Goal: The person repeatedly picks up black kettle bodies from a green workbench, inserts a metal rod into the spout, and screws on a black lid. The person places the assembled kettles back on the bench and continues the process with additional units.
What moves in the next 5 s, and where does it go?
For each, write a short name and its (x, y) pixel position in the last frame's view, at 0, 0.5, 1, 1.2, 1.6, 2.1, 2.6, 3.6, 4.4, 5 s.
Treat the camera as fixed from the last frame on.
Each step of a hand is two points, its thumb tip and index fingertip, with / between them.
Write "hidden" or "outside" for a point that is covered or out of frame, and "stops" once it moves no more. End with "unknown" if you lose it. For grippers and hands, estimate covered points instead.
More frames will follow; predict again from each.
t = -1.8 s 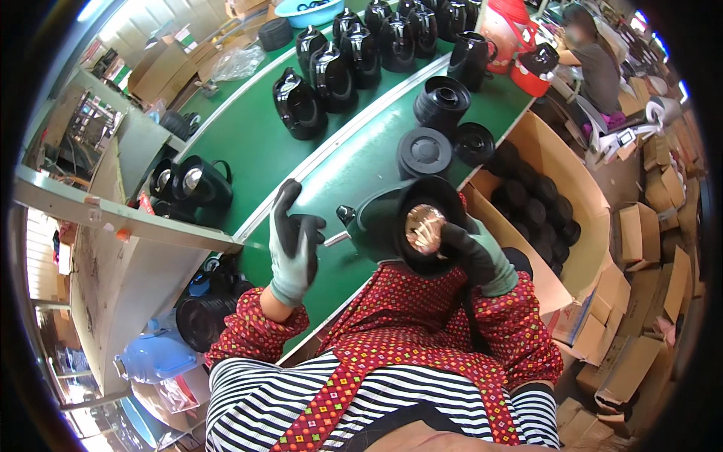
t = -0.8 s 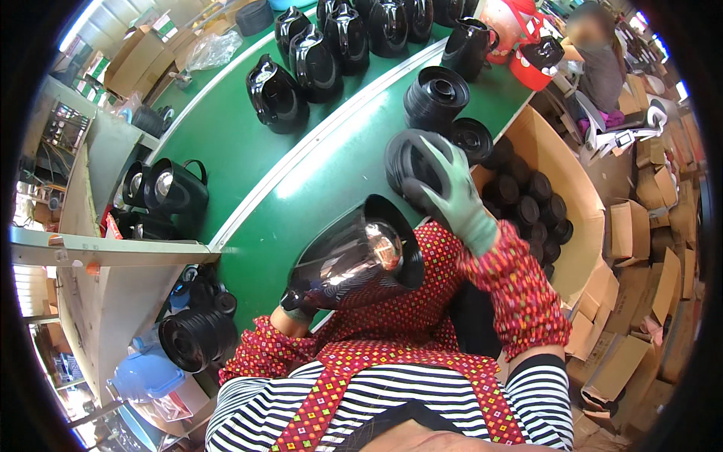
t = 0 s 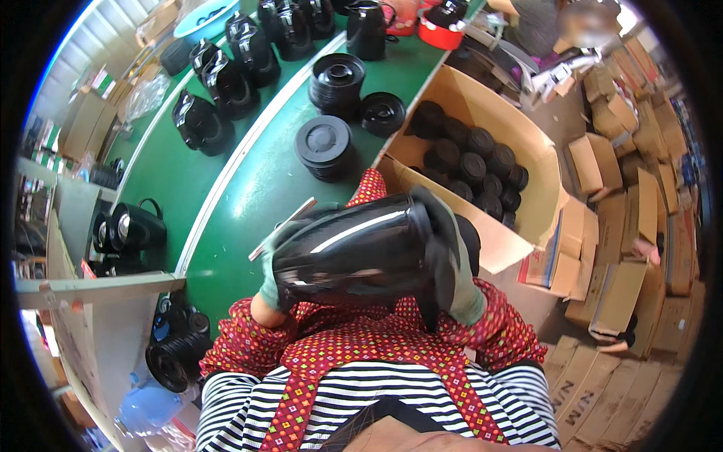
black kettle body: (350, 253) (362, 257) (361, 250) (353, 236) (342, 248) (352, 256) (399, 246) (426, 258) (394, 231) (394, 231)
round black screw lid: (425, 243) (447, 254) (438, 252) (434, 233) (412, 250) (448, 261) (444, 232) (439, 203) (393, 223) (393, 223)
metal T-handle wrench: (282, 228) (282, 228) (282, 228) (282, 228) (282, 228) (282, 228) (282, 228) (282, 228) (351, 195) (411, 209)
left hand: (325, 256)/(326, 231) (323, 249)/(309, 217) (324, 248)/(313, 208) (313, 251)/(305, 218) (314, 234)/(334, 211) (347, 256)/(356, 224) (365, 294)/(358, 243) (350, 304)/(351, 254) (319, 231)/(324, 191) (465, 273)/(478, 234)
right hand: (431, 245)/(420, 191) (445, 215)/(398, 207) (444, 227)/(410, 203) (446, 251)/(430, 187) (427, 297)/(430, 198) (424, 310)/(432, 239) (445, 213)/(415, 198) (444, 193)/(438, 193) (408, 198)/(389, 169) (403, 209)/(392, 208)

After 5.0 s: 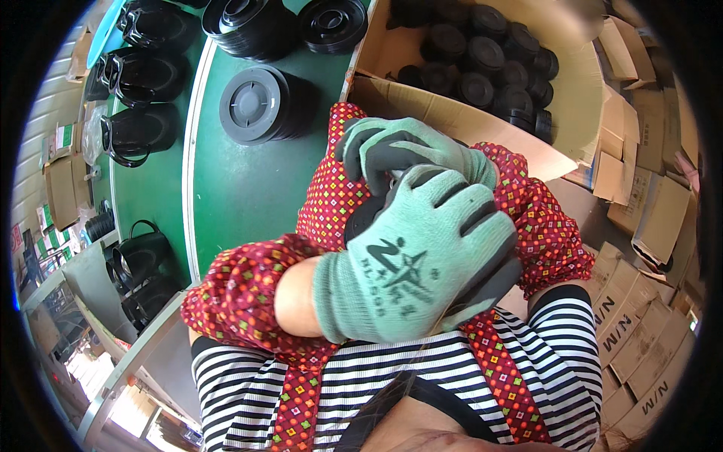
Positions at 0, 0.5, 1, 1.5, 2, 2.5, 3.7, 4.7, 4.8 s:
black kettle body: (378, 235) (378, 235) (378, 235) (378, 235) (378, 235) (393, 245) (126, 137) stops
black kettle body: (141, 254) (141, 254) (141, 254) (141, 254) (141, 254) (141, 254) (141, 254) (257, 176) (265, 181)
round black screw lid: (371, 220) (371, 220) (371, 220) (371, 220) (371, 220) (433, 210) hidden hidden hidden
metal T-handle wrench: (395, 186) (392, 198) (410, 193) (400, 224) (401, 194) (286, 185) (274, 196) stops
left hand: (481, 294)/(505, 231) (435, 344)/(471, 297) (282, 219)/(346, 263) (379, 215)/(400, 175) (392, 189)/(401, 142) (282, 216)/(258, 187) (121, 144)/(127, 154) (246, 282)/(220, 277) (259, 289)/(232, 282)
right hand: (385, 187)/(373, 177) (377, 189)/(377, 188) (419, 234)/(428, 179) (426, 238)/(414, 156) (429, 225)/(413, 144) (436, 214)/(437, 177) (306, 237)/(285, 221) (210, 230)/(220, 166) (226, 232)/(233, 177)

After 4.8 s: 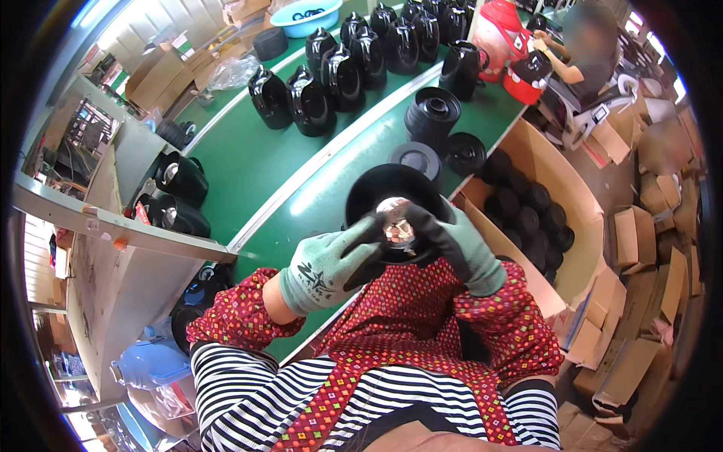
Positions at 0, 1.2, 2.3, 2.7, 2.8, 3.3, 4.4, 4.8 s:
black kettle body: (394, 212) (365, 255) (442, 253) (432, 262) (427, 272) (427, 265) (441, 285) (459, 270)
round black screw lid: (415, 159) (419, 170) (522, 259) (517, 265) (510, 282) (500, 284) (509, 299) (505, 289)
left hand: (370, 266)/(373, 242) (356, 248)/(374, 235) (405, 235)/(376, 178) (419, 259)/(420, 216) (425, 266)/(438, 235) (414, 271)/(411, 205) (426, 278)/(447, 254) (425, 245)/(437, 219)
right hand: (416, 207)/(410, 190) (410, 195)/(418, 149) (533, 239)/(506, 209) (480, 295)/(509, 227) (459, 334)/(495, 253) (524, 288)/(493, 242) (471, 349)/(501, 271) (508, 262)/(494, 239)

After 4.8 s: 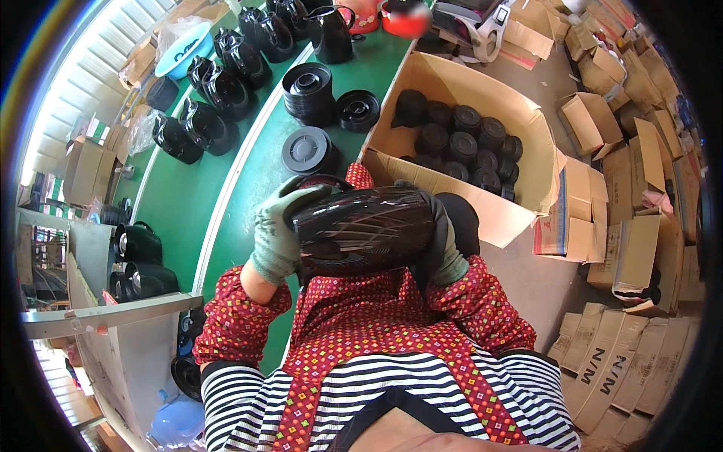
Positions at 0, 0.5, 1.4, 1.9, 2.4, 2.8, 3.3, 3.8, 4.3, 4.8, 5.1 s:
black kettle body: (364, 231) (408, 265) (401, 225) stops
round black screw lid: (430, 228) (409, 220) (394, 188) stops
metal T-handle wrench: (297, 221) (301, 219) (378, 193) (390, 203) (388, 211) (402, 213) (384, 221) (400, 203) (405, 191) (391, 206) (396, 204)
left hand: (324, 221)/(326, 191) (311, 258)/(298, 217) (362, 206)/(373, 152) (463, 222)/(455, 205) (434, 271)/(451, 247) (411, 205)/(419, 172) (361, 221)/(379, 178) (377, 212)/(391, 177) (394, 207)/(402, 166) (471, 248)/(470, 218) (435, 270)/(444, 251)
right hand: (426, 198)/(403, 182) (391, 209)/(393, 211) (370, 180)/(361, 165) (375, 202)/(370, 208) (370, 208)/(366, 208) (378, 207)/(374, 192) (399, 214)/(394, 182) (422, 195)/(408, 176) (344, 191)/(320, 178) (362, 207)/(340, 187) (386, 210)/(379, 201)

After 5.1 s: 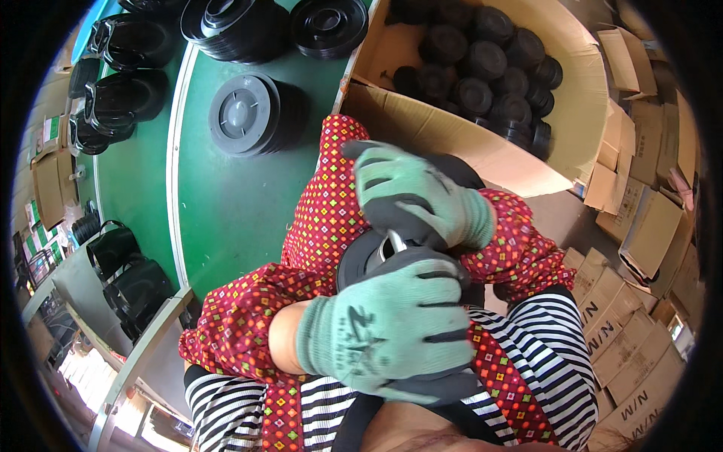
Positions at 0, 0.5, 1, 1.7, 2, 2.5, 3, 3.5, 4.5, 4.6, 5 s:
black kettle body: (352, 271) (352, 271) (393, 305) (224, 243) (135, 179) (130, 140) stops
black kettle body: (112, 249) (112, 249) (112, 249) (112, 249) (112, 249) (112, 249) (113, 220) (181, 270) (251, 253) (247, 249) (277, 238)
round black screw lid: (364, 258) (364, 258) (396, 261) hidden hidden hidden hidden hidden hidden hidden hidden
round black screw lid: (242, 113) (242, 113) (242, 113) (242, 113) (242, 113) (242, 113) (242, 113) (242, 113) (253, 103) (253, 103) (266, 288)
metal T-handle wrench: (394, 243) (390, 239) (258, 209) (258, 225) stops
left hand: (438, 382)/(456, 351) (335, 273)/(344, 229) (228, 244)/(246, 236) (238, 327)/(221, 298) (144, 210)/(150, 197) (113, 195)/(96, 227) (117, 226)/(106, 234) (218, 306)/(199, 298) (255, 260)/(250, 218) (259, 259)/(246, 219) (276, 245)/(289, 213)
right hand: (379, 227)/(368, 211) (378, 169)/(405, 165) (419, 280)/(399, 228) (273, 190)/(249, 170) (275, 225)/(267, 204) (289, 241)/(277, 223) (266, 250)/(255, 235) (190, 266)/(192, 220) (253, 140)/(228, 85) (257, 134)/(230, 81) (287, 322)/(252, 198)

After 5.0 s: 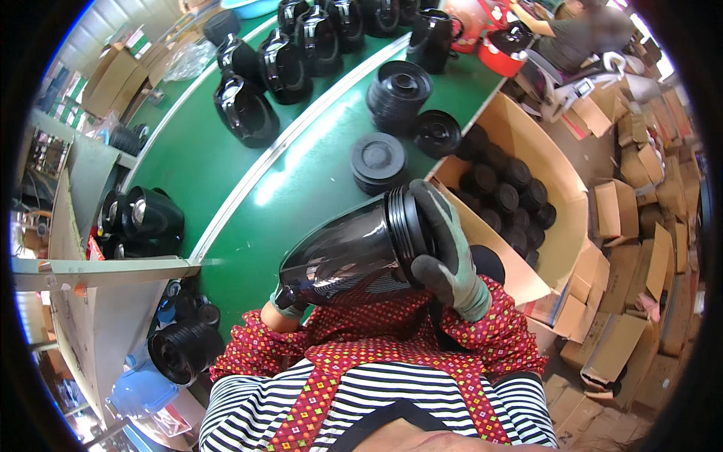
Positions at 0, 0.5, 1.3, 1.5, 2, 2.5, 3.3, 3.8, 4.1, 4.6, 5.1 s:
black kettle body: (348, 251) (400, 268) (423, 284) (438, 292) (435, 296) (412, 323) (406, 275) (451, 288) (450, 273) (450, 316) (460, 295)
round black screw lid: (411, 235) (477, 270) (485, 293) (500, 297) (489, 305) (495, 355) hidden hidden hidden (467, 271) (464, 272)
metal T-handle wrench: (327, 242) (327, 242) (327, 242) (327, 242) (327, 242) (327, 242) hidden hidden hidden (335, 235) (398, 216)
left hand: (346, 255)/(364, 238) (366, 269)/(358, 217) (391, 253)/(364, 176) (390, 267)/(369, 189) (384, 264)/(392, 234) (402, 298)/(418, 276) (381, 250)/(394, 196) (389, 311)/(438, 280) (415, 310)/(444, 270) (317, 265)/(313, 211) (354, 256)/(365, 214)
right hand: (407, 268)/(415, 188) (477, 279)/(463, 221) (503, 288)/(519, 232) (495, 265)/(473, 228) (485, 260)/(469, 227) (447, 394)/(455, 362) (432, 300)/(454, 240) (445, 327)/(454, 289) (474, 298)/(502, 235) (451, 273)/(464, 260) (475, 255)/(467, 225)

